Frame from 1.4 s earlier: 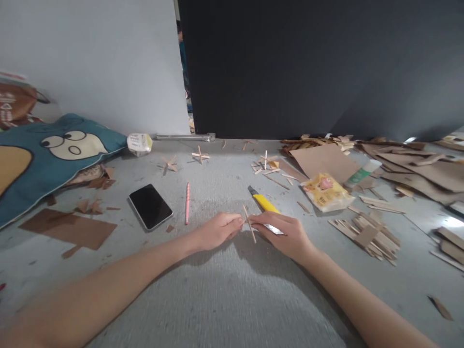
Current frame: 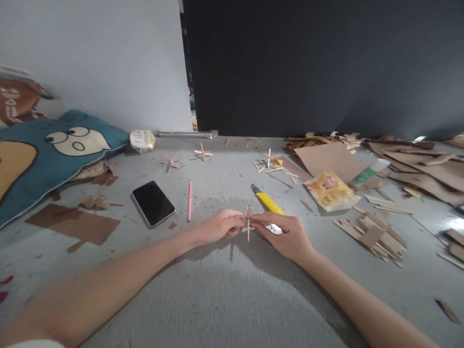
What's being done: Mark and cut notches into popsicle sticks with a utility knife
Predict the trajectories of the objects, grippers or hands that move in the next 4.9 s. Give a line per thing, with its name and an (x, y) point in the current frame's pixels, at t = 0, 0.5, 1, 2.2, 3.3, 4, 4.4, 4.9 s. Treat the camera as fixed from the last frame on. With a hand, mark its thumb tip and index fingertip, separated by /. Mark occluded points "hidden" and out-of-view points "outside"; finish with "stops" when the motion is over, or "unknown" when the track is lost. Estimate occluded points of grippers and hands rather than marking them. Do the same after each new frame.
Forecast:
left hand: (248, 220)/(236, 228) (250, 223)/(236, 230) (253, 225)/(236, 234) (253, 218)/(243, 236) (253, 225)/(240, 238) (249, 214)/(253, 221) (261, 241)/(260, 214) (261, 243)/(255, 222)
right hand: (254, 224)/(247, 221) (254, 226)/(245, 224) (254, 227)/(252, 227) (254, 227)/(250, 224) (251, 238)/(254, 227) (257, 222)/(259, 226) (262, 221)/(256, 224) (263, 221)/(255, 222)

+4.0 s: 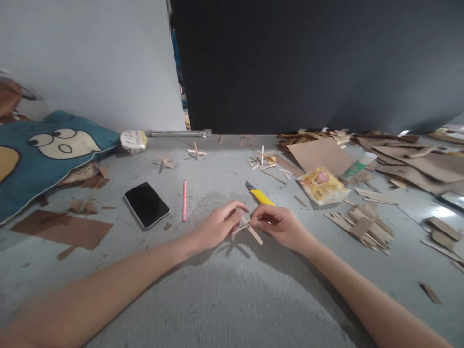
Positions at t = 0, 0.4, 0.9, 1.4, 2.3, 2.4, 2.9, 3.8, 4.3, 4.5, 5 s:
interlocked popsicle stick star: (249, 226) (246, 216) (247, 215) (248, 217) (247, 219) (247, 220) (246, 217) stops
left hand: (244, 212)/(247, 219) (256, 238)/(254, 212) (255, 240)/(249, 220) (253, 232)/(249, 218) (247, 223)/(254, 198) (246, 222)/(254, 197) (242, 217)/(248, 198) (245, 219)/(252, 196) (243, 219)/(252, 199) (243, 218)/(254, 201) (243, 215)/(250, 200)
right hand: (252, 220)/(253, 224) (256, 218)/(251, 221) (257, 218)/(249, 220) (256, 221)/(251, 221) (252, 216)/(254, 224) (251, 217)/(253, 224) (251, 216)/(251, 221) (251, 214)/(251, 220) (252, 213)/(251, 224) (251, 214)/(251, 224) (252, 216)/(245, 212)

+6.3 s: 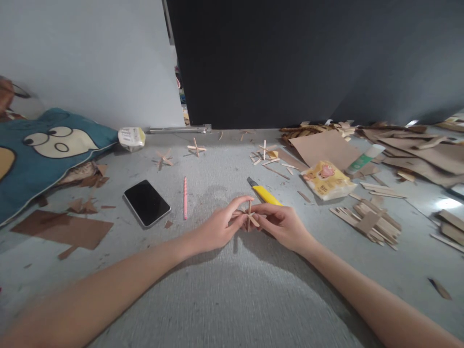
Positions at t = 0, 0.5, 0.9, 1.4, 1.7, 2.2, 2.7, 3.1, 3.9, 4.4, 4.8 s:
interlocked popsicle stick star: (249, 216) (250, 216) (257, 208) (253, 210) (249, 209) (248, 213) (248, 216) (253, 205) (249, 207) stops
left hand: (250, 217)/(256, 203) (250, 216)/(256, 200) (260, 235)/(252, 199) (263, 237)/(256, 211) (261, 236)/(250, 213) (259, 241)/(248, 217) (261, 245)/(247, 220) (255, 222)/(241, 197) (250, 212)/(244, 217) stops
right hand: (253, 216)/(246, 214) (253, 214)/(248, 214) (260, 205)/(257, 207) (255, 208)/(255, 210) (251, 210)/(251, 213) (249, 214)/(255, 220) (249, 217)/(255, 223) (257, 208)/(258, 209) (251, 211)/(254, 216) stops

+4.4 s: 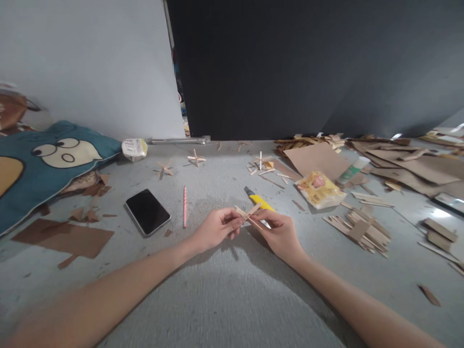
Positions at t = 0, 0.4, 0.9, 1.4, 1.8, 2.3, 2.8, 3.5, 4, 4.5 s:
interlocked popsicle stick star: (247, 216) (247, 216) (247, 214) (245, 211) (241, 208) (245, 211) stops
left hand: (247, 219)/(241, 227) (248, 219)/(242, 227) (248, 218)/(242, 226) (252, 220)/(253, 226) (245, 212)/(244, 224) (249, 216)/(245, 227) (247, 215)/(245, 223) (247, 215)/(244, 225) stops
right hand: (249, 220)/(250, 224) (250, 219)/(249, 225) (249, 219)/(248, 221) (251, 218)/(246, 217) (251, 214)/(249, 214) (248, 220)/(246, 228) (251, 215)/(245, 217) (250, 216)/(248, 225) (249, 216)/(244, 218) (250, 218)/(241, 217)

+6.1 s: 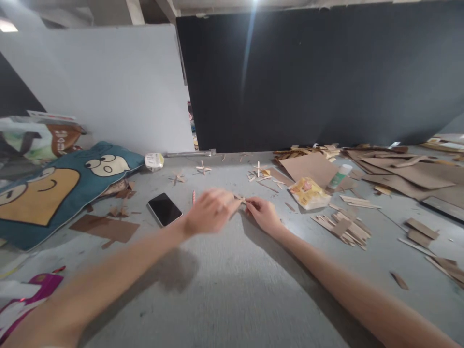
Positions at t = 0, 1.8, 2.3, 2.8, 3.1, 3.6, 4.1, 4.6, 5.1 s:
interlocked popsicle stick star: (241, 200) (247, 163) stops
wooden popsicle stick: hidden hidden hidden (311, 194) (233, 228) (236, 216) (245, 221) (250, 229) (249, 256)
wooden popsicle stick: hidden hidden hidden hidden hidden hidden hidden (221, 196) (212, 190)
left hand: (229, 213)/(234, 209) (231, 213)/(238, 214) (230, 213)/(237, 214) (230, 212)/(238, 212) (236, 203)/(243, 209) (241, 204)/(237, 218) (244, 205)/(237, 214) (222, 194)/(225, 200) (234, 205)/(236, 205)
right hand: (247, 203)/(242, 204) (320, 220)/(333, 224) (324, 211)/(335, 216) (313, 186)/(316, 186) (254, 189)/(253, 192) (239, 200)/(238, 205) (243, 196)/(245, 201) (250, 191)/(251, 199) (240, 199)/(241, 204)

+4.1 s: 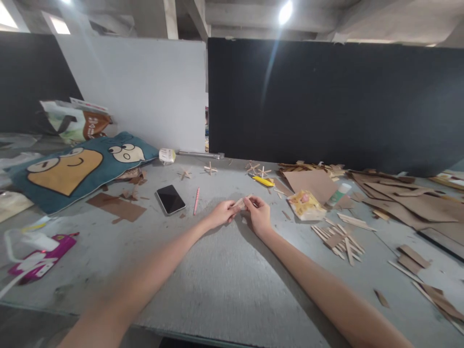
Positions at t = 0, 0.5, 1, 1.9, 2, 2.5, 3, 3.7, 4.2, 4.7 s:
pink pen: (196, 201) (196, 201) (196, 201) (196, 201) (196, 201) (201, 196) (206, 191) (260, 228) (253, 231) (253, 231)
wooden popsicle stick: (241, 204) (243, 210) (239, 225) (241, 231) (239, 230) (224, 247) (224, 247) (222, 245) (223, 242) (223, 239)
wooden popsicle stick: hidden (224, 195) (217, 188) stops
wooden popsicle stick: hidden (219, 195) (223, 200) (231, 208) (232, 209) (227, 211) stops
left hand: (244, 206)/(236, 214) (225, 194)/(226, 200) (234, 205)/(236, 206) (233, 205)/(235, 210) (230, 203)/(234, 207) (202, 198)/(200, 192) (208, 198)/(210, 186) (226, 228)/(233, 216) (230, 235)/(232, 229) (230, 235)/(234, 227)
right hand: (243, 198)/(245, 203) (251, 195)/(251, 203) (241, 199)/(241, 205) (244, 198)/(243, 205) (245, 199)/(243, 206) (233, 207)/(232, 211) (230, 211)/(226, 206) (249, 214)/(248, 221) (243, 218)/(237, 216) (244, 217)/(238, 207)

